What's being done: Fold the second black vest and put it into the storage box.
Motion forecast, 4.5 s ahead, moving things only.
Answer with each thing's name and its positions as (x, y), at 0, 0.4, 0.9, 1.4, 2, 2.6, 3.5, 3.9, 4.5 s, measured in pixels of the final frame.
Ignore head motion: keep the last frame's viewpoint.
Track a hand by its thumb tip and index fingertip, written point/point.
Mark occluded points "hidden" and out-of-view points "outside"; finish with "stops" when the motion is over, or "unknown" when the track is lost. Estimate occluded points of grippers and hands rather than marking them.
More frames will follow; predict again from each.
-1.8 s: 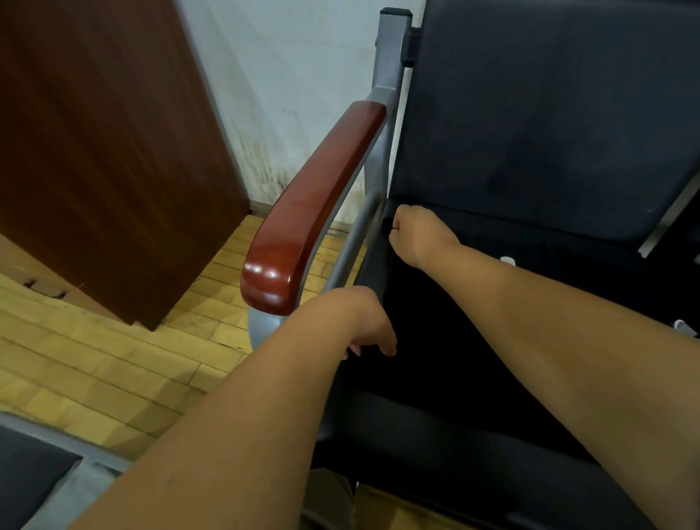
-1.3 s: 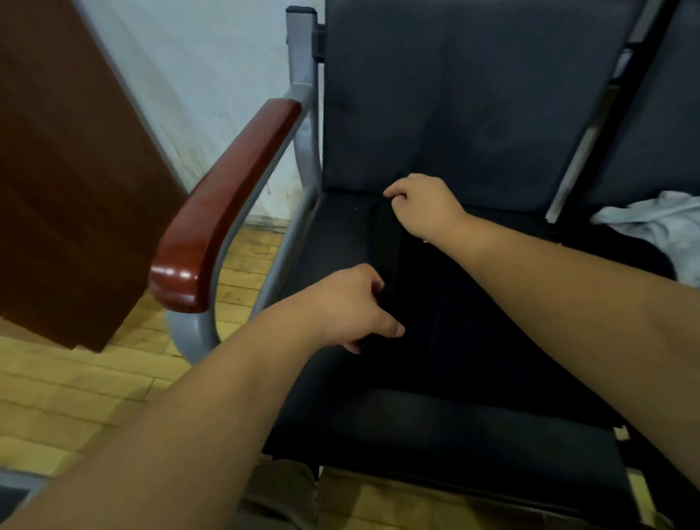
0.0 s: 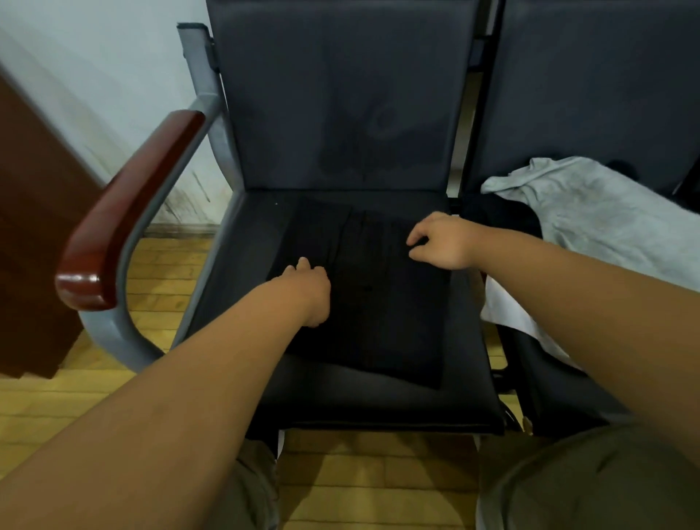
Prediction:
black vest: (366, 290) (366, 290) (362, 283) (349, 264) (321, 285) (306, 282) (335, 309) (331, 300) (330, 274)
left hand: (312, 321)/(316, 272) (434, 363)/(445, 341) (441, 360)/(441, 347) (424, 330)/(421, 340) (274, 312)/(290, 306) (270, 317)/(252, 318) (303, 333)/(309, 330) (296, 314)/(302, 296) (299, 247)/(287, 252)
right hand: (410, 251)/(408, 243) (448, 252)/(441, 235) (441, 248)/(438, 242) (421, 225)/(414, 206) (352, 202)/(341, 194) (333, 239)/(328, 244) (381, 328)/(376, 321) (385, 280)/(370, 279) (356, 240)/(361, 230)

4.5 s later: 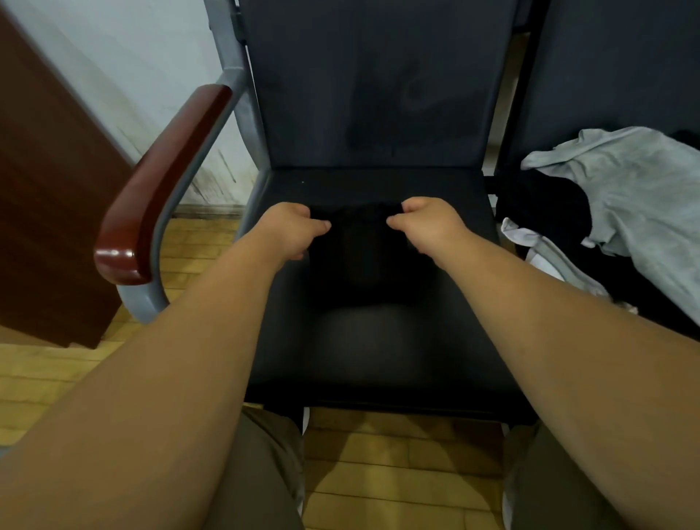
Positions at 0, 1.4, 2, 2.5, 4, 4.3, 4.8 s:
black vest: (359, 254) (362, 248) (377, 280) (352, 271) outside outside outside
left hand: (328, 225)/(316, 230) (330, 225)/(328, 209) (332, 273)/(351, 241) (295, 275)/(318, 216) outside outside outside
right hand: (387, 218)/(392, 208) (401, 214)/(399, 205) (431, 262)/(429, 243) (420, 254)/(404, 232) outside outside unknown

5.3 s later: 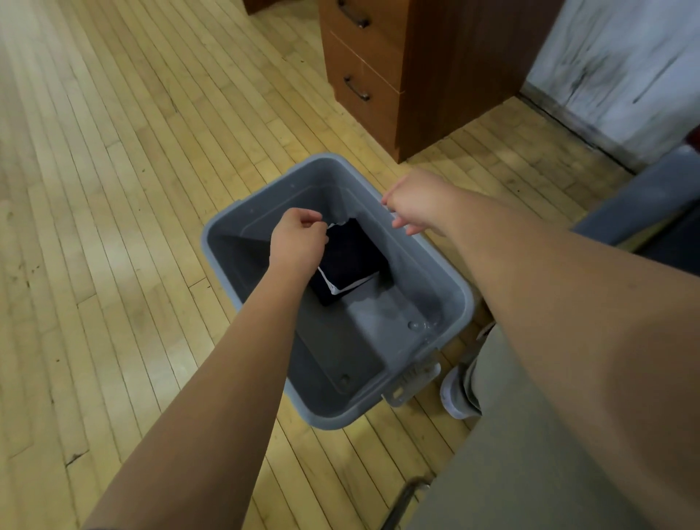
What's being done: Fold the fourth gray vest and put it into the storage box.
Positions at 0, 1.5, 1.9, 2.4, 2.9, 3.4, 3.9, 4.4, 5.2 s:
left hand: (316, 226)/(318, 216) outside outside outside outside outside unknown
right hand: (392, 206)/(390, 203) outside outside outside outside unknown

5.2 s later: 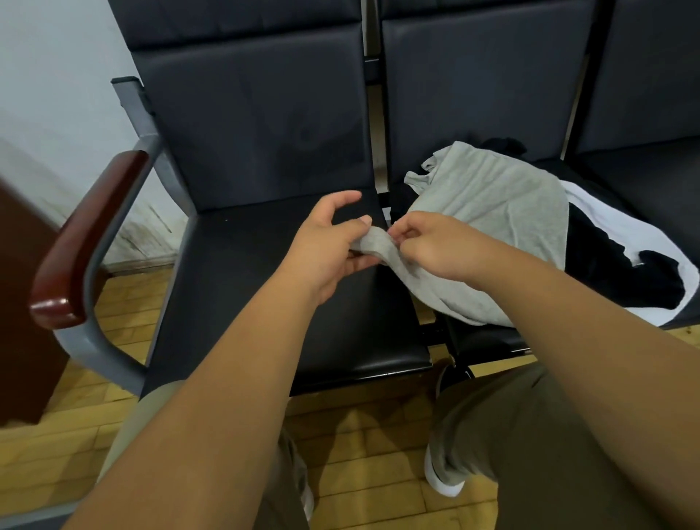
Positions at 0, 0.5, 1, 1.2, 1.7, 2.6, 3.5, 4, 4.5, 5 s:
gray vest: (487, 219) (493, 214) (443, 212) (412, 219) (327, 257) (39, 367) (197, 424) (270, 299) (295, 299) (304, 310)
left hand: (368, 225)/(366, 204) (372, 215)/(377, 204) (259, 181)/(269, 183) (225, 190)/(235, 192) (106, 222)/(124, 220) outside outside (56, 184)/(64, 177) (164, 205)/(169, 202) (200, 225)/(190, 223)
right hand: (403, 245)/(385, 236) (403, 231)/(394, 221) (453, 246)/(450, 256) (472, 244)/(462, 255) (447, 229)/(451, 250) outside outside (387, 119)/(375, 121) (363, 162)/(356, 166) (366, 189)/(362, 182)

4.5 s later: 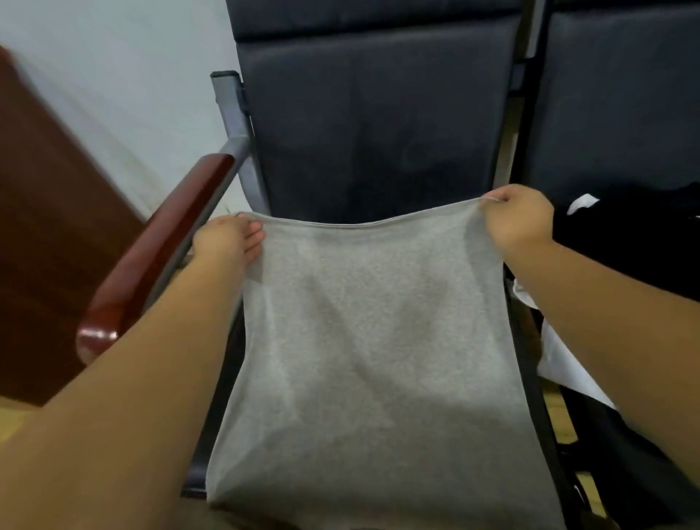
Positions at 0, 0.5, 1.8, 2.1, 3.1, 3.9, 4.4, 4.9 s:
gray vest: (377, 366) (380, 370) (377, 371) (377, 371) (377, 371) (377, 403) (378, 402) (379, 350)
left hand: (242, 221)/(248, 217) (274, 243)/(264, 238) (306, 310)/(286, 296) (283, 442)/(244, 401) outside outside outside/(281, 498) (300, 369)/(290, 358)
right hand: (496, 199)/(482, 202) (482, 228)/(476, 218) (412, 296)/(432, 274) (445, 424)/(460, 381) outside outside outside/(476, 520) (456, 371)/(465, 357)

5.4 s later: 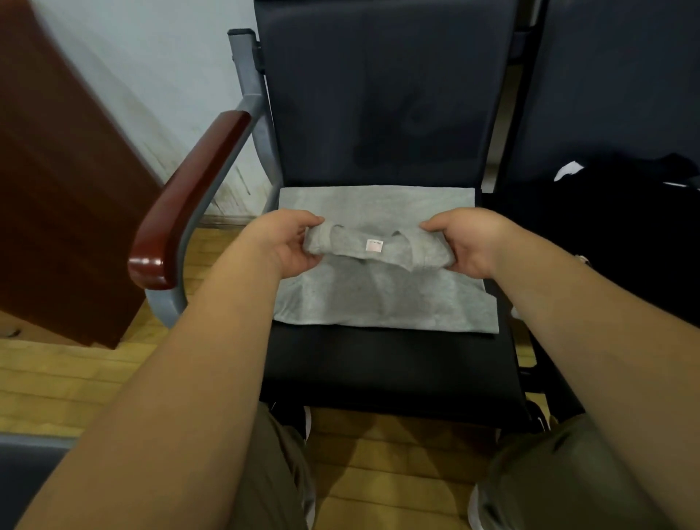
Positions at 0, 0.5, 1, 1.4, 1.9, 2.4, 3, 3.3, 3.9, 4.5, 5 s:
gray vest: (377, 262) (377, 260) (377, 260) (373, 259) (373, 264) (375, 298) (367, 298) (367, 298) (374, 296) (395, 301) (423, 298)
left hand: (325, 225)/(327, 226) (320, 206)/(326, 208) (266, 291)/(258, 289) (257, 278)/(248, 275) (271, 318)/(252, 297) (248, 370)/(234, 365) (263, 350)/(242, 332) (261, 349)/(239, 342) (265, 351)/(248, 342) (304, 338)/(300, 335) (378, 343)/(372, 322)
right hand: (422, 231)/(415, 233) (426, 223)/(419, 234) (469, 290)/(476, 297) (478, 295)/(490, 269) (485, 331)/(498, 319) (502, 364)/(512, 340) (336, 300)/(348, 313) (297, 275)/(306, 283) (271, 249)/(275, 237) (315, 191)/(322, 199) (382, 203)/(379, 207)

